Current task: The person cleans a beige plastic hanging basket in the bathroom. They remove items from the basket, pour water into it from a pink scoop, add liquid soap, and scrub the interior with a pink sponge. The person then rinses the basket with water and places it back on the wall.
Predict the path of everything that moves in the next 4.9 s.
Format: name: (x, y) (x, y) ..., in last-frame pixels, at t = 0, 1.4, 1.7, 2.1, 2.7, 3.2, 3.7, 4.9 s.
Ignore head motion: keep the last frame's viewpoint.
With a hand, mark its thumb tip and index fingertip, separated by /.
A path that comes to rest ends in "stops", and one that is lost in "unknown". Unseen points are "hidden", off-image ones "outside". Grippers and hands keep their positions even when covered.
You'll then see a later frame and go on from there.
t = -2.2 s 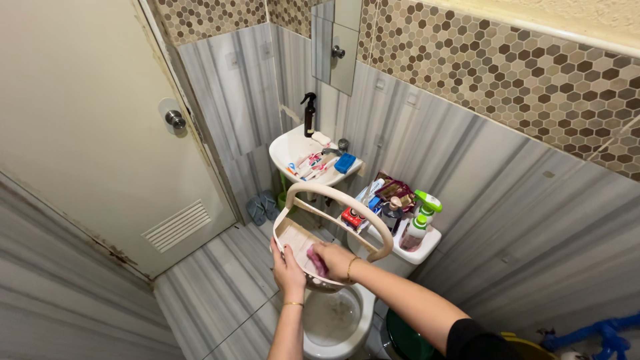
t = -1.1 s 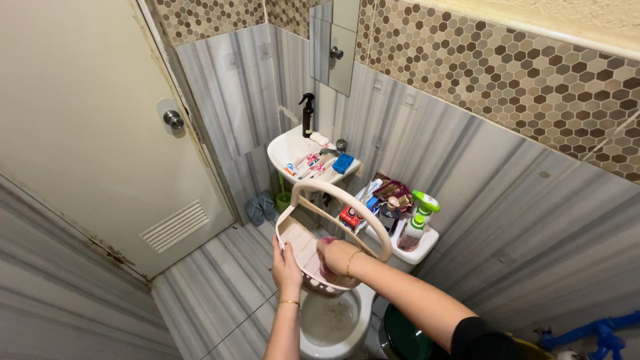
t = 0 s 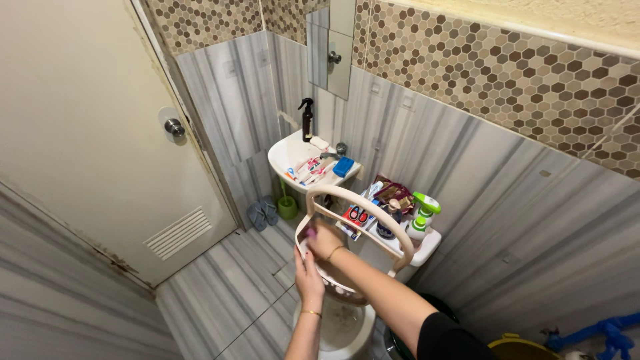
beige plastic hanging basket: (348, 248) (336, 245) (336, 247) (338, 250) (339, 250) (335, 249) (330, 250) (313, 240)
pink sponge: (311, 234) hidden (335, 275) hidden hidden hidden (327, 278) hidden
left hand: (308, 253)/(298, 243) (299, 255)/(285, 247) (298, 257)/(282, 247) (300, 258)/(284, 250) (299, 259)/(283, 251) (296, 260)/(281, 251) (292, 260)/(279, 251) (266, 217)/(275, 226)
right hand: (308, 235)/(308, 230) (340, 267)/(337, 266) (341, 280)/(339, 280) (346, 277)/(345, 277) (342, 279)/(343, 278) (347, 275)/(346, 274) (333, 288)/(334, 285) (353, 257)/(338, 246)

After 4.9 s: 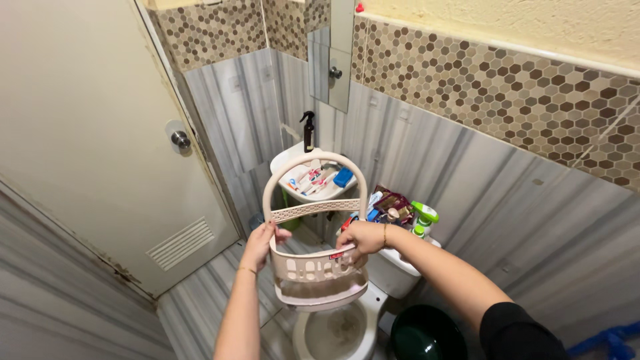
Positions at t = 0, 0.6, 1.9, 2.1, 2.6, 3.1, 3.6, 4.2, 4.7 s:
beige plastic hanging basket: (316, 245) (308, 237) (329, 220) (323, 219) (323, 222) (322, 229) (316, 187) (336, 171) (342, 176)
pink sponge: hidden (336, 211) (324, 272) (322, 281) (340, 273) hidden hidden (317, 235) hidden
left hand: (272, 220)/(279, 230) (275, 221)/(284, 229) (285, 228)/(292, 237) (280, 228)/(289, 236) (282, 227)/(285, 223) (279, 220)/(287, 220) (270, 173)/(281, 188) (288, 158)/(295, 174) (292, 176)/(299, 187)
right hand: (354, 262)/(340, 251) (343, 220)/(343, 202) (325, 280)/(319, 274) (330, 280)/(325, 281) (344, 265)/(330, 253) (351, 260)/(342, 248) (354, 225)/(354, 219) (326, 235)/(313, 234) (363, 228)/(355, 217)

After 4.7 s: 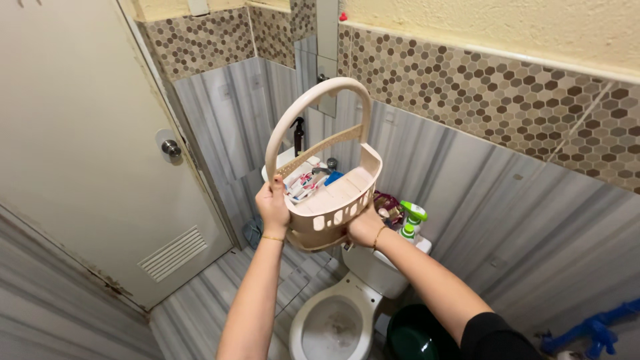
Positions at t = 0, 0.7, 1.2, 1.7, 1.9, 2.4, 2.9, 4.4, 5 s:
beige plastic hanging basket: (325, 178) (339, 209) (313, 245) (307, 262) (301, 262) (281, 245) (282, 240) outside outside
pink sponge: hidden hidden (393, 268) (388, 264) (376, 260) (332, 211) (309, 205) stops
left hand: (276, 179)/(284, 190) (289, 206)/(292, 205) (284, 237)/(286, 244) (286, 258)/(284, 271) (280, 256)/(277, 267) (265, 241)/(261, 253) (264, 237)/(259, 238) (470, 347)/(465, 345) outside
right hand: (348, 229)/(339, 218) (339, 266)/(331, 260) (396, 268)/(397, 257) (395, 272)/(384, 258) (382, 265)/(370, 254) (331, 213)/(328, 206) (318, 192)/(321, 181) outside outside

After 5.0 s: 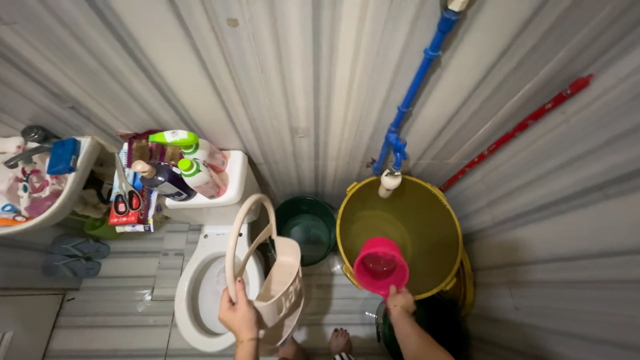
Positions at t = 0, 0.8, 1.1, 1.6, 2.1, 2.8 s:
beige plastic hanging basket: (272, 278) (224, 289) (195, 288) (153, 311) (118, 306) (97, 308)
pink plastic water scoop: (381, 267) (371, 247) (328, 239) (96, 256) outside outside
left hand: (239, 281)/(240, 282) (198, 297)/(196, 299) (165, 295)/(167, 299) (102, 293)/(103, 297) (44, 298)/(48, 291) (29, 294)/(30, 301)
right hand: (391, 279)/(401, 283) (377, 254)/(387, 256) (328, 254)/(345, 254) (131, 266)/(132, 271) (1, 285)/(5, 295) outside/(1, 286)

